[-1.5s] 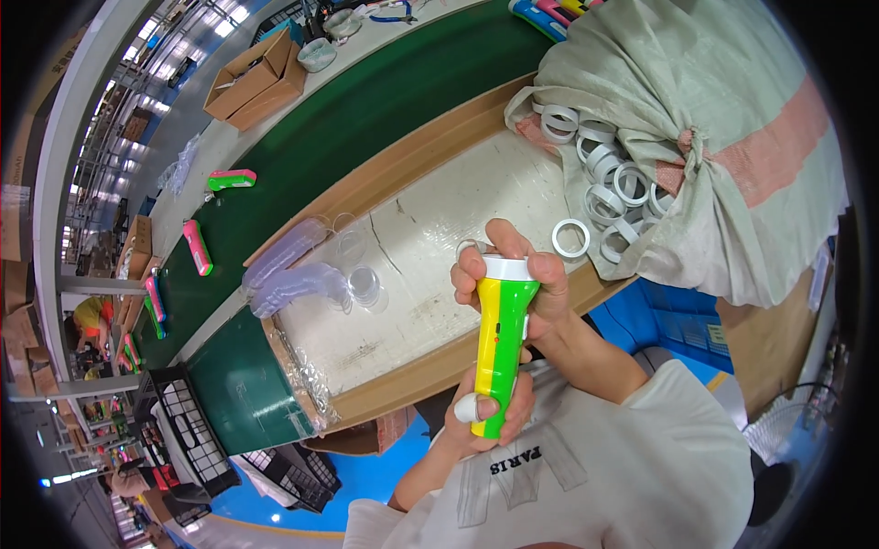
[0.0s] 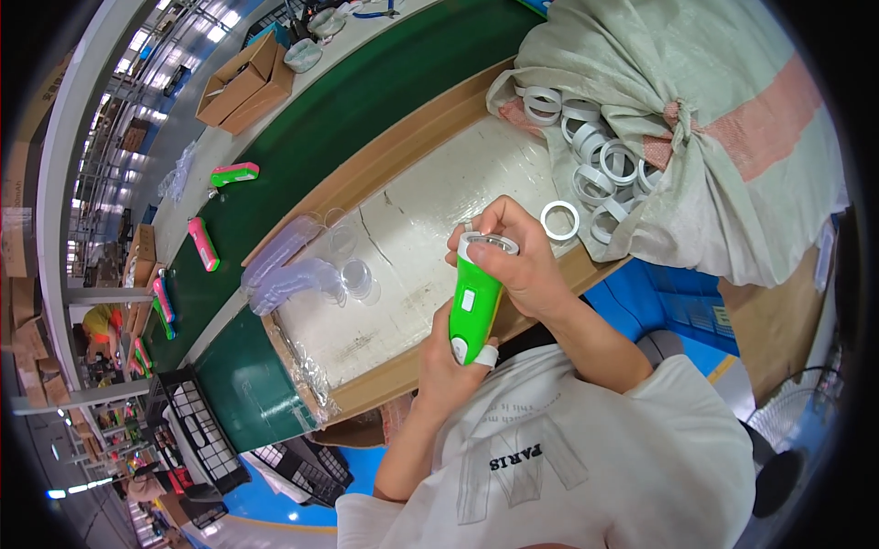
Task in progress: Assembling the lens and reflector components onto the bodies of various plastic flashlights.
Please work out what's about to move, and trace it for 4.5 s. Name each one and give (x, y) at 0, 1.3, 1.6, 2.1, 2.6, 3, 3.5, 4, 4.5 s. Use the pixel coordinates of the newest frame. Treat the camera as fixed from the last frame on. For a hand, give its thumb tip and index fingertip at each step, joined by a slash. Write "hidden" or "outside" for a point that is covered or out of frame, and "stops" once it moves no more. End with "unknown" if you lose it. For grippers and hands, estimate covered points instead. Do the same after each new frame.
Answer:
yellow and green flashlight: (477, 299) (481, 277) (466, 252) (363, 81) stops
white plastic ring: (559, 220) (559, 220) (559, 220) (559, 212) (417, 214) (396, 219) (403, 218) stops
clear plastic lens: hidden hidden hidden hidden hidden hidden hidden (343, 246) (414, 226)
left hand: (496, 342)/(465, 300) (476, 334)/(462, 288) (411, 291)/(466, 285) (350, 217)/(342, 191) (338, 246)/(344, 224) (335, 263)/(345, 235) (352, 266)/(357, 242) (339, 246)/(339, 236) (338, 187)/(336, 173)
right hand: (473, 251)/(483, 236) (501, 212)/(483, 214) (492, 199)/(475, 205) (553, 236)/(562, 221) (439, 236)/(444, 231) (413, 200)/(414, 223) (423, 195)/(424, 221) (424, 202)/(417, 225) (431, 197)/(414, 219)

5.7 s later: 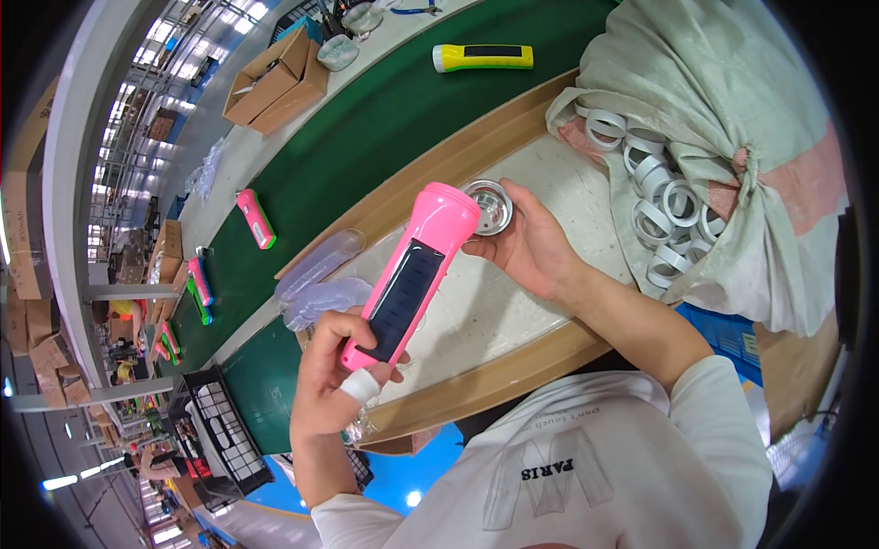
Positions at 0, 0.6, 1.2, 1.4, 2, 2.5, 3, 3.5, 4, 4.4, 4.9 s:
pink and green flashlight: (411, 279) (409, 276) (455, 315) (457, 386) (489, 354) (528, 341) (517, 303) (505, 326) (505, 353) (502, 288) (415, 117)
white plastic ring: (486, 207) (485, 214) (487, 218) (500, 309) hidden hidden hidden (518, 255) (529, 277) (513, 224) (475, 132)
left hand: (386, 367)/(366, 339) (393, 364)/(398, 343) (421, 372)/(417, 321) (435, 436)/(454, 353) (461, 388)/(469, 320) (462, 391)/(499, 340) (494, 341)/(485, 284) (506, 357)/(487, 310) (507, 412)/(530, 339) (509, 344)/(482, 276) (391, 259)/(383, 232)
right hand: (507, 180)/(475, 192) (499, 186)/(463, 197) (503, 233)/(467, 213) (535, 335)/(465, 273) (528, 277)/(498, 256) (541, 264)/(516, 266) (530, 208)/(514, 240) (528, 237)/(502, 234) (539, 287)/(524, 261) (507, 227)/(504, 204) (599, 133)/(599, 124)

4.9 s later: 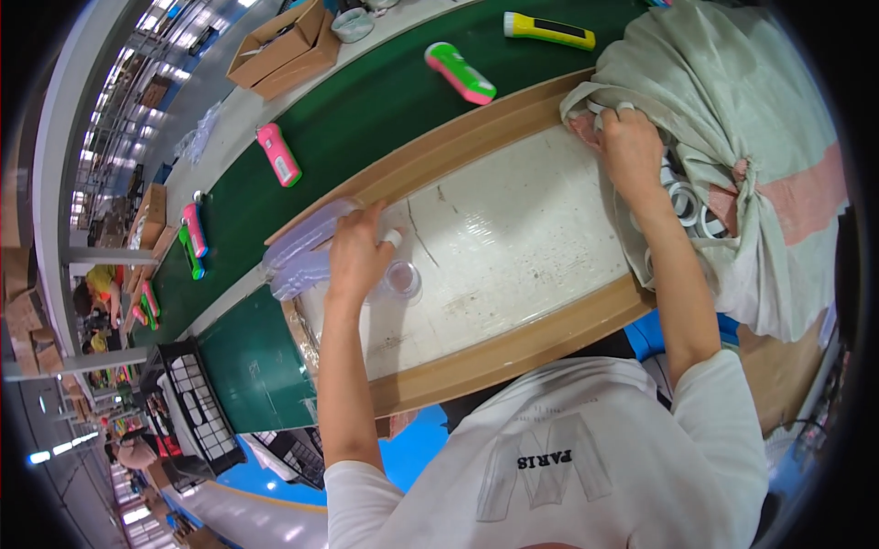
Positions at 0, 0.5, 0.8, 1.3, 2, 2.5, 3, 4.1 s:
pink and green flashlight: (279, 154) (279, 154) (279, 154) (319, 125) (461, 277) (478, 254) (488, 281) (497, 302)
white plastic ring: (502, 120) (453, 51) stops
white plastic ring: (604, 118) (487, 213) (494, 214) (493, 205) (487, 180) (489, 172) (496, 198) (505, 229)
clear plastic lens: hidden (421, 206) (488, 208) (495, 193) hidden hidden hidden hidden
left hand: (391, 231)/(385, 203) (396, 217)/(403, 206) (357, 147)/(347, 131) (311, 160)/(310, 144) (400, 359)/(419, 317) (442, 324)/(452, 271) (459, 329)/(459, 276) (444, 314)/(490, 313)
right hand: (608, 130)/(609, 122) (494, 177)/(486, 212) (506, 175)/(474, 202) (514, 166)/(486, 188) (526, 158)/(487, 157) (518, 173)/(488, 158) (546, 213)/(503, 187) (535, 218)/(496, 209)

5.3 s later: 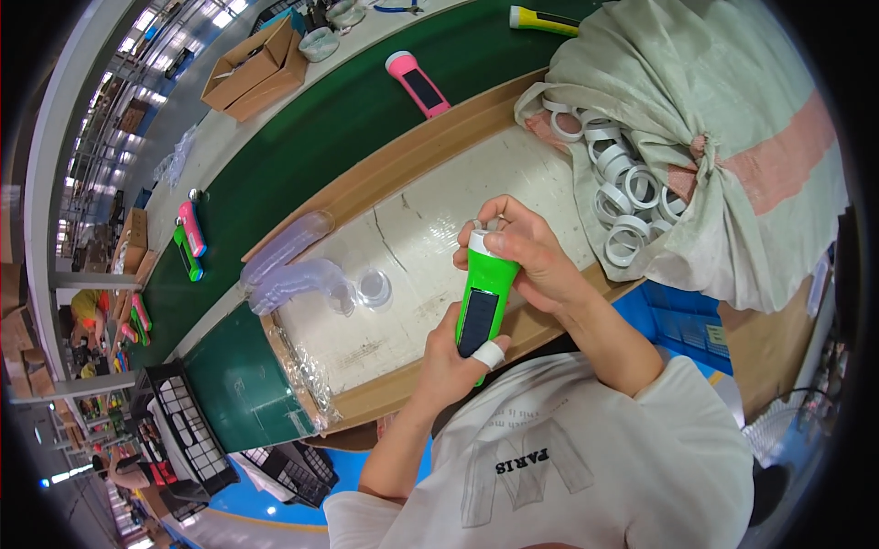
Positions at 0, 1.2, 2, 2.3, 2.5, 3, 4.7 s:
pink and green flashlight: (485, 302) (395, 86) stops
pink and blue flashlight: (192, 229) (192, 229) (192, 229) (192, 229) (192, 229) (199, 207) (380, 268)
white plastic ring: (486, 242) (380, 59) stops
white plastic ring: hidden (549, 108) (476, 159) (425, 219) (433, 221) (439, 220) (444, 208)
clear plastic lens: hidden hidden hidden (368, 246) (433, 221) (439, 220) hidden
left hand: (505, 340)/(485, 316) (370, 321)/(391, 286) (328, 284)/(348, 256) (357, 238)/(354, 234) (371, 205)/(362, 191) (226, 223)/(217, 212) (344, 347)/(337, 322)
right hand: (489, 237)/(481, 222) (546, 138)/(546, 134) (483, 169)/(490, 172) (444, 185)/(434, 215) (452, 185)/(434, 212) (460, 181)/(424, 210) (462, 170)/(427, 184)

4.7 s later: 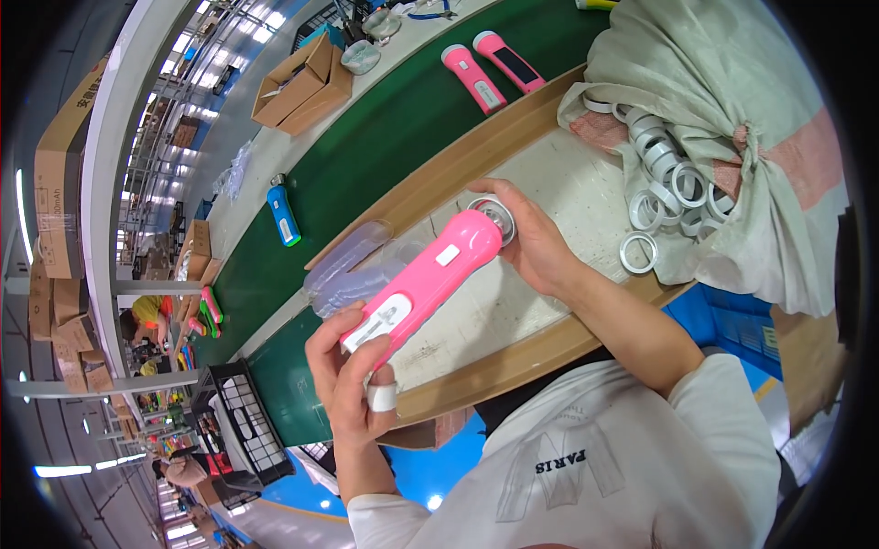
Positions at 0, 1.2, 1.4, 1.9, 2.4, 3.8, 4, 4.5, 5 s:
pink and blue flashlight: (426, 284) (467, 304) (476, 307) (494, 298) (505, 307) (533, 320) (521, 316) (454, 241) (525, 306)
white plastic ring: (492, 220) (514, 264) (520, 263) (514, 257) (509, 251) (550, 270) (524, 258) (463, 170) (532, 237)
white plastic ring: (639, 253) (639, 253) (639, 253) (639, 253) (639, 253) (639, 253) (639, 253) (620, 260) (580, 368)
left hand: (396, 356)/(388, 333) (462, 344)/(435, 299) (471, 359)/(454, 318) (484, 329)/(476, 299) (527, 350)/(506, 317) (547, 362)/(516, 325) (534, 363)/(521, 326) (435, 266)/(464, 244) (507, 343)/(535, 311)
right hand: (506, 181)/(475, 196) (498, 233)/(467, 238) (504, 239)/(475, 257) (501, 222)/(490, 245) (505, 262)/(488, 236) (535, 296)/(540, 270) (539, 257)/(530, 243) (618, 278)/(628, 254) (550, 231)/(521, 214)

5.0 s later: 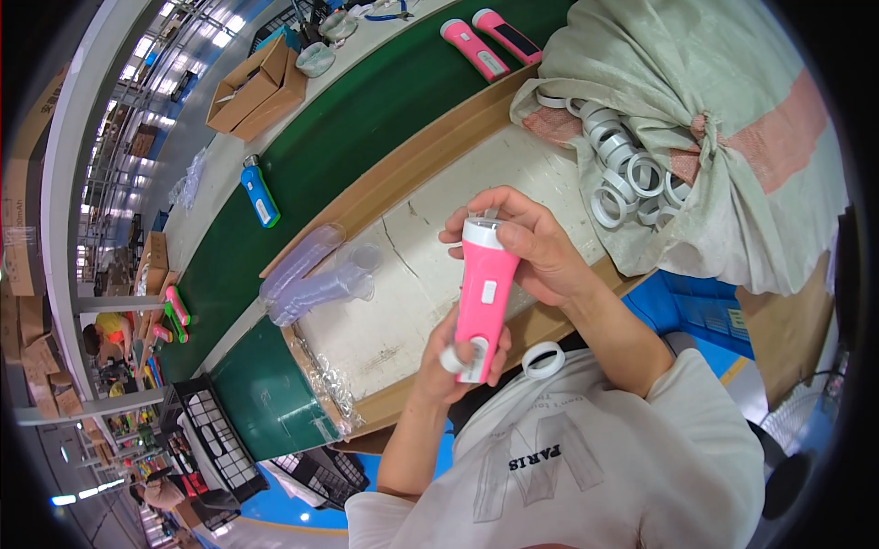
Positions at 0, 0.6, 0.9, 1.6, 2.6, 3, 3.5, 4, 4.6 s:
pink and blue flashlight: (483, 302) (494, 316) (372, 179) (492, 50) stops
blue and green flashlight: (260, 195) (260, 195) (260, 195) (260, 195) (260, 195) (273, 169) (337, 204) (356, 273) (420, 374)
white plastic ring: (488, 233) (500, 260) (369, 124) (452, 33) (452, 33) (452, 33) (452, 33) hidden hidden
white plastic ring: (544, 361) (538, 364) (535, 365) (543, 347) (422, 235) (427, 223) (441, 182) (428, 214) (500, 357)
clear plastic lens: hidden hidden hidden (363, 285) (420, 237) (428, 224) (442, 183) hidden hidden
left hand: (467, 339)/(494, 306) (508, 364)/(496, 339) (410, 228)/(390, 213) (367, 295)/(356, 276) (393, 239)/(391, 229) (292, 190)/(284, 178) (306, 289)/(312, 262) (306, 348)/(312, 317) (390, 403)/(393, 351)
right hand: (505, 224)/(475, 209) (487, 271)/(475, 240) (543, 382)/(536, 379) (551, 370)/(551, 349) (436, 263)/(421, 213) (439, 252)/(420, 196) (443, 212)/(447, 146) (441, 243)/(424, 192) (471, 392)/(432, 322)

